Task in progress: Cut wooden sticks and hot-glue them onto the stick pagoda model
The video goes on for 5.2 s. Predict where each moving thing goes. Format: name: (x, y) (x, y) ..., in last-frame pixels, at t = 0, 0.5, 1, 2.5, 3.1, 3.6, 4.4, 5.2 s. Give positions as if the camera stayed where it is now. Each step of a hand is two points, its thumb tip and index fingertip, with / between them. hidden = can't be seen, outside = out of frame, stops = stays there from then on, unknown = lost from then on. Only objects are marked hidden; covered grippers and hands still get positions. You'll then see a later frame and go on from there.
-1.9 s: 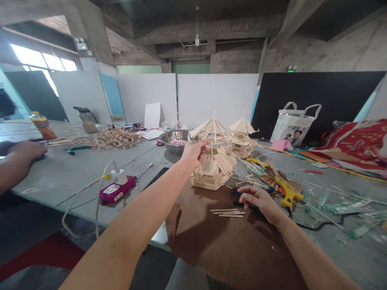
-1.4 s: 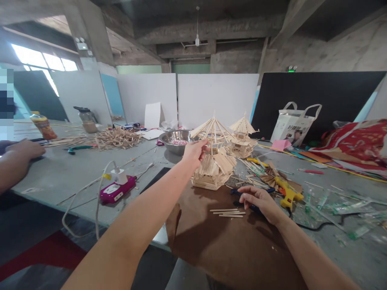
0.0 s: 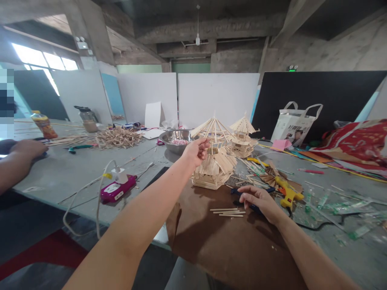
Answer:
blue-handled cutter: (252, 204) (252, 204) (252, 204) (252, 204) (255, 199) (257, 189) (264, 178) (250, 187)
thin wooden stick: (207, 134) (208, 133) (208, 134) (243, 176) (238, 185) (238, 186) (235, 187) (234, 184)
left hand: (207, 140)/(209, 141) (207, 140)/(207, 142) (208, 141)/(207, 143) (233, 187)/(229, 191) (237, 189)/(236, 198) (238, 190)/(238, 193) (236, 191)/(236, 190) (233, 186)/(230, 194)
right hand: (243, 194)/(239, 192) (243, 195)/(239, 192) (243, 194)/(239, 192) (258, 186)/(250, 178) (251, 201)/(256, 197) (257, 194)/(259, 191) (258, 192)/(248, 187) (251, 197)/(248, 182)

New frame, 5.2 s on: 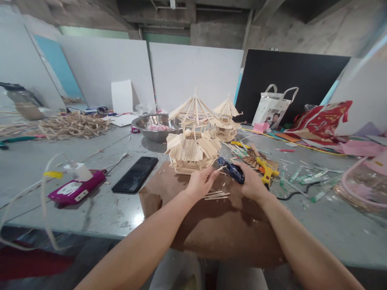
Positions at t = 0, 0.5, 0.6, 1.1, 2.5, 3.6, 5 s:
blue-handled cutter: (233, 172) (233, 171) (233, 171) (233, 171) (232, 170) (237, 165) (236, 191)
yellow hot glue gun: (268, 170) (268, 170) (268, 170) (268, 170) (268, 170) (268, 170) (276, 156)
left hand: (217, 172)/(214, 180) (218, 173)/(213, 182) (218, 173)/(214, 182) (218, 172)/(216, 182) (219, 171)/(216, 183) (218, 171)/(217, 181) (211, 172)/(217, 170)
right hand: (234, 180)/(231, 166) (235, 180)/(232, 168) (234, 180)/(232, 168) (234, 181)/(231, 167) (234, 179)/(233, 173) (236, 172)/(240, 167) (272, 160)/(277, 164)

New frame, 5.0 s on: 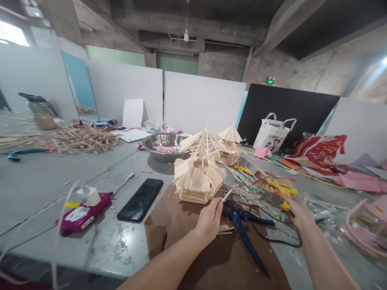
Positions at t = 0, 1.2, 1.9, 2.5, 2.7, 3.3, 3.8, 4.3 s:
thin wooden stick: (225, 197) (211, 183) (211, 181) (211, 181) (210, 181) (212, 181) (200, 163) (200, 160)
yellow hot glue gun: (282, 190) (217, 144) (217, 144) (222, 140) (223, 139) (223, 137) (233, 135) (233, 138)
left hand: (221, 205)/(225, 202) (210, 194)/(215, 204) (210, 195)/(214, 207) (210, 194)/(215, 207) (210, 194)/(215, 203) (210, 194)/(217, 198) (198, 174)/(200, 186) (198, 173)/(200, 184)
right hand: (279, 193)/(283, 197) (220, 154)/(219, 156) (219, 154)/(218, 155) (223, 149)/(226, 154) (223, 149)/(227, 153) (222, 147)/(227, 153) (234, 141)/(233, 149) (234, 144)/(236, 154)

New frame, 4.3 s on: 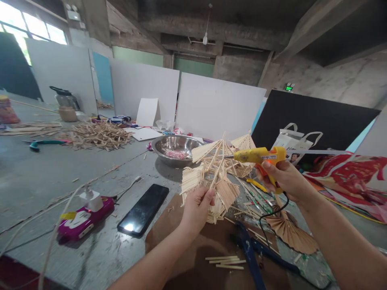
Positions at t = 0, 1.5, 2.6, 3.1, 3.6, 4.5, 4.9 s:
thin wooden stick: (216, 175) (216, 160) (215, 157) stops
yellow hot glue gun: (264, 158) (267, 162) (260, 157) (251, 153) stops
left hand: (213, 191)/(213, 205) (215, 173)/(218, 183) (214, 169)/(217, 178) (215, 168)/(218, 176) (214, 170)/(211, 174) (212, 174)/(209, 167) (212, 173)/(209, 170)
right hand: (262, 164)/(261, 175) (265, 168)/(262, 175) (255, 163)/(254, 174) (247, 158)/(245, 169) stops

